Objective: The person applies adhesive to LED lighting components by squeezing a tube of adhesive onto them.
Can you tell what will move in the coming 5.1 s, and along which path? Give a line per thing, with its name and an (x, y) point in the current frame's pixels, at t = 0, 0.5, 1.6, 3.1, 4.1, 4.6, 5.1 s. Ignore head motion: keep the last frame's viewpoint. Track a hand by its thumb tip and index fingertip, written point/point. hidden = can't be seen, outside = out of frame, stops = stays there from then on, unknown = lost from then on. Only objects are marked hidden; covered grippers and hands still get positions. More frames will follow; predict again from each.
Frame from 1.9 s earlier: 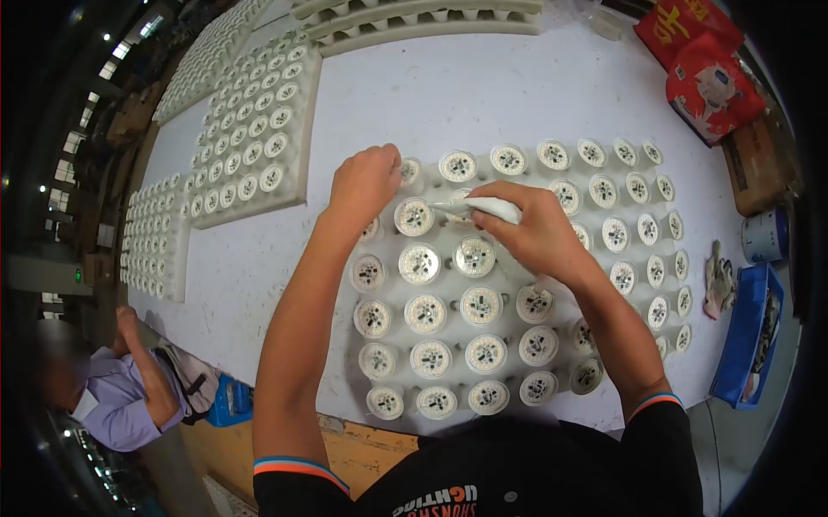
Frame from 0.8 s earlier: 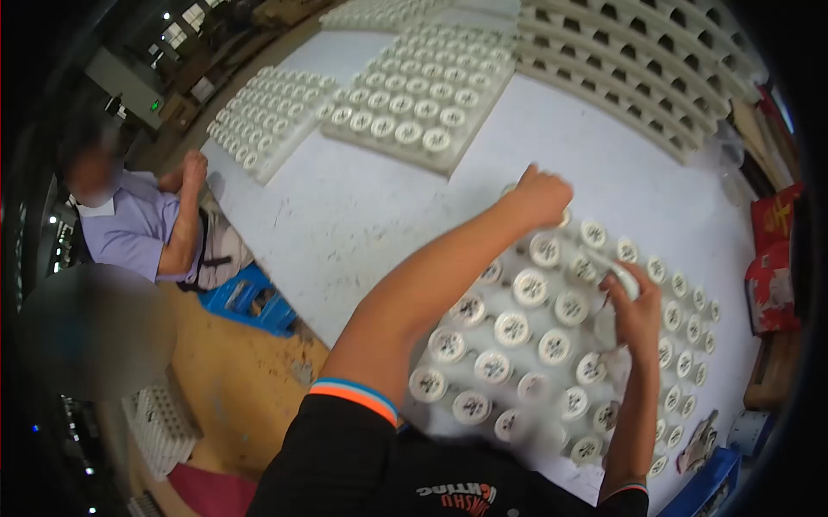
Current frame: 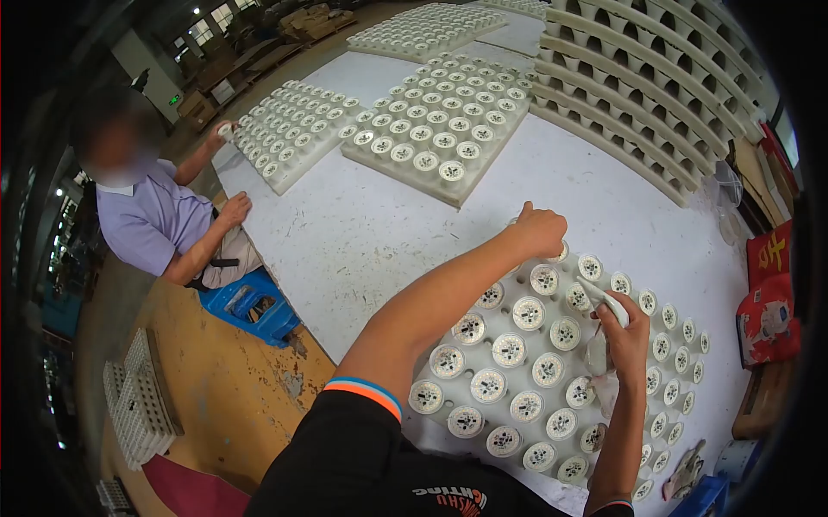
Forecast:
white adhesive squeeze bag: (615, 310) (615, 310) (596, 275) (585, 272) (586, 445) (563, 453) (542, 469)
left hand: (548, 247)/(544, 243) (543, 238)/(545, 234) (547, 264)/(561, 240) (553, 267)/(563, 243) (411, 400)/(405, 381) (412, 400)/(409, 379) (416, 381)/(402, 358)
right hand: (602, 309)/(601, 295) (603, 308)/(603, 296) (585, 275)/(591, 264) (579, 272)/(585, 268) (599, 419)/(604, 397) (561, 444)/(577, 411) (545, 468)/(552, 436)

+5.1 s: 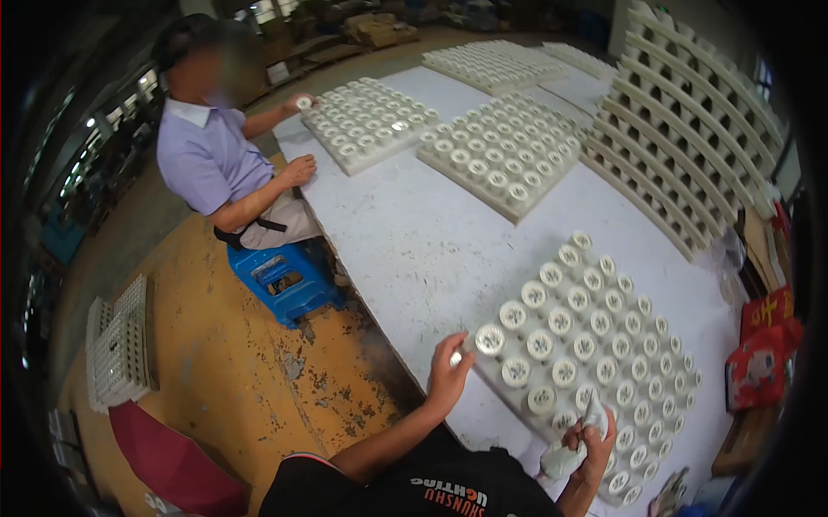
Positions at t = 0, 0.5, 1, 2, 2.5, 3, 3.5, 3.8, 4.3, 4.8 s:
white adhesive squeeze bag: (582, 433) (567, 499) (565, 486) (605, 440) (601, 437) (600, 441) (599, 437) (603, 431) (601, 441) (602, 434)
left hand: (470, 356)/(459, 334) (481, 392)/(481, 385) (487, 393)/(487, 388) (541, 406)/(559, 397) (537, 404)/(551, 400) (540, 405)/(544, 402) (540, 402)/(547, 402) (544, 406)/(547, 405) (549, 403)/(558, 400) (539, 387)/(548, 384)
right hand: (589, 427)/(589, 406) (569, 495)/(579, 470) (563, 482)/(567, 458) (606, 434)/(603, 424) (608, 431)/(604, 419) stops

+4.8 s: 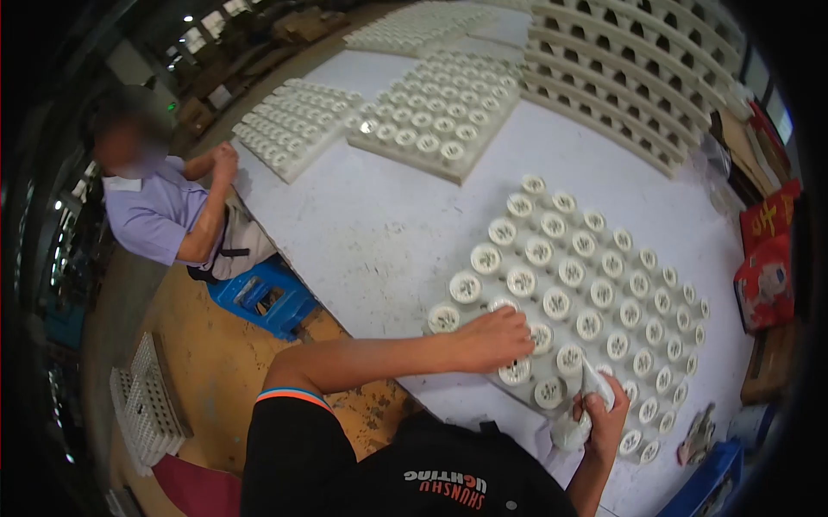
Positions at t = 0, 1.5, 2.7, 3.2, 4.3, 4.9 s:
white adhesive squeeze bag: (589, 398) (545, 400) (570, 394) (578, 394) (573, 361) (566, 359)
left hand: (508, 355)/(517, 350) (510, 387)/(535, 353) (514, 361)/(527, 333) (531, 340)/(542, 327) (517, 347)/(527, 333) (524, 348)/(529, 337)
right hand: (588, 396)/(587, 376) (538, 401)/(545, 380) (555, 389)/(560, 374) (563, 389)/(569, 371) (565, 366)/(570, 343) (565, 367)/(567, 342)

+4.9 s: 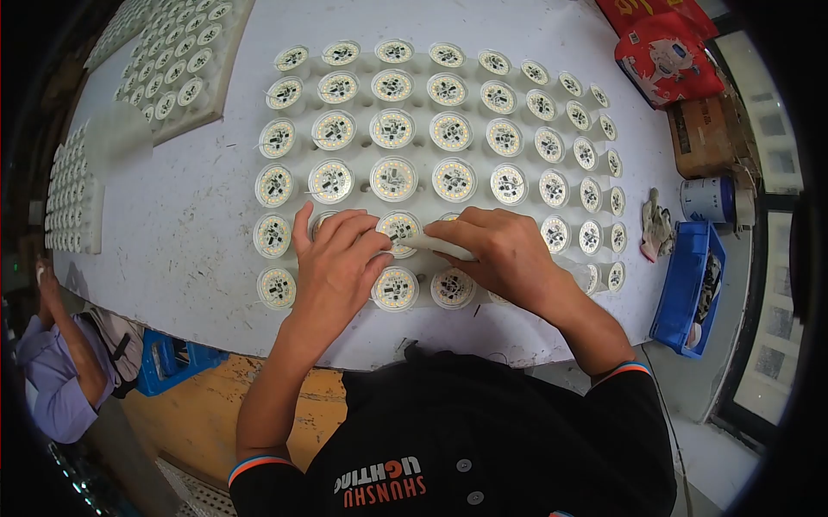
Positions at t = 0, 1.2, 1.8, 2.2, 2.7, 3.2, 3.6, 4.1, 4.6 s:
white adhesive squeeze bag: (448, 248) (446, 250) (472, 238) (487, 230) (482, 231) (489, 228) (493, 222) (497, 218) (514, 210)
left hand: (386, 262)/(382, 249) (385, 261)/(383, 250) (377, 200)/(378, 180) (407, 180)/(404, 173) (393, 158)/(388, 148) (373, 160)/(377, 149) (369, 157)/(375, 145) (362, 156)/(368, 144) (367, 201)/(405, 157)
right hand: (453, 256)/(434, 229) (444, 255)/(437, 239) (459, 249)/(452, 226) (465, 242)/(461, 220) (466, 242)/(461, 221) (470, 249)/(469, 214) (472, 241)/(473, 210) (479, 235)/(478, 210) (485, 220)/(481, 187)

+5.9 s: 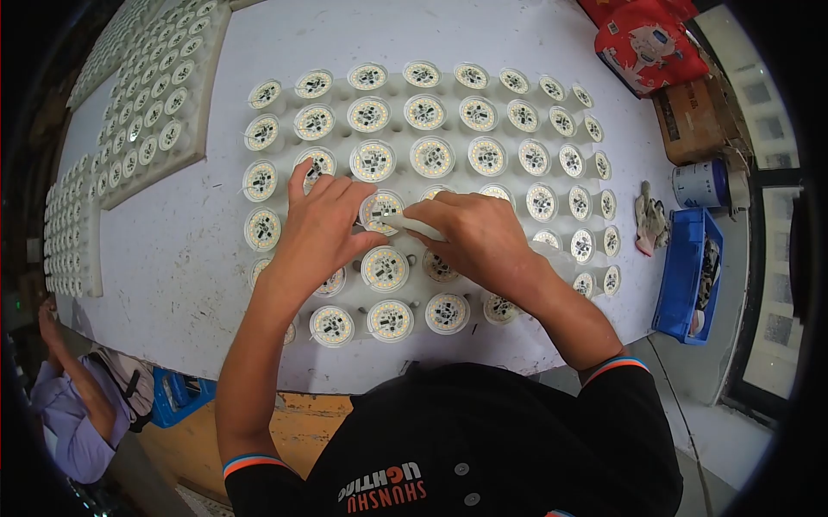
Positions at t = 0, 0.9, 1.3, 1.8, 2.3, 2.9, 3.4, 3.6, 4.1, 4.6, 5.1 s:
white adhesive squeeze bag: (424, 229) (463, 228) (467, 221) (465, 222) (457, 223) (459, 220) (469, 205) (475, 197) (423, 162) (417, 166) (417, 168)
left hand: (378, 241)/(374, 190) (350, 163)/(349, 138) (349, 149)/(347, 142) (350, 147)/(349, 144) (341, 150)/(346, 145) (329, 179)/(334, 177) (341, 186)/(337, 176) (365, 184)/(341, 140) (373, 188)/(359, 145) stops
right hand: (426, 237)/(422, 220) (438, 233)/(430, 207) (450, 231)/(440, 207) (449, 230)/(437, 207) (443, 231)/(435, 210) (444, 227)/(437, 207) (447, 233)/(443, 202) (444, 211)/(444, 175) (411, 173)/(409, 152) (407, 175)/(402, 157) (408, 175)/(407, 159)

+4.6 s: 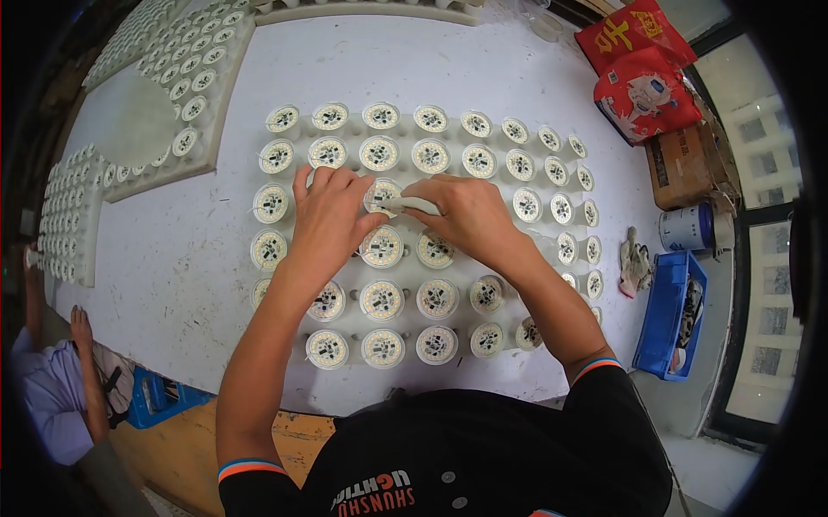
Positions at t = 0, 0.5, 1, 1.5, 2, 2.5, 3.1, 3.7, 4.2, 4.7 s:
white adhesive squeeze bag: (422, 207) (421, 208) (440, 199) (479, 190) (505, 179) (512, 184) (518, 191) (510, 193) (502, 186) (442, 159)
left hand: (378, 220)/(371, 178) (378, 219)/(371, 177) (373, 205)/(368, 171) (379, 157)/(380, 157) (383, 153)/(380, 157) (374, 158)/(376, 158) (377, 145)/(379, 133) (373, 132)/(368, 126) (363, 142)/(362, 137) (368, 167)/(380, 140)
right hand: (412, 214)/(409, 196) (413, 214)/(412, 199) (417, 201)/(416, 182) (456, 191)/(454, 170) (490, 178)/(484, 159) (498, 184)/(493, 167) (495, 187)/(492, 167) (487, 191)/(485, 170) (480, 189)/(480, 170) (423, 164)/(428, 144)

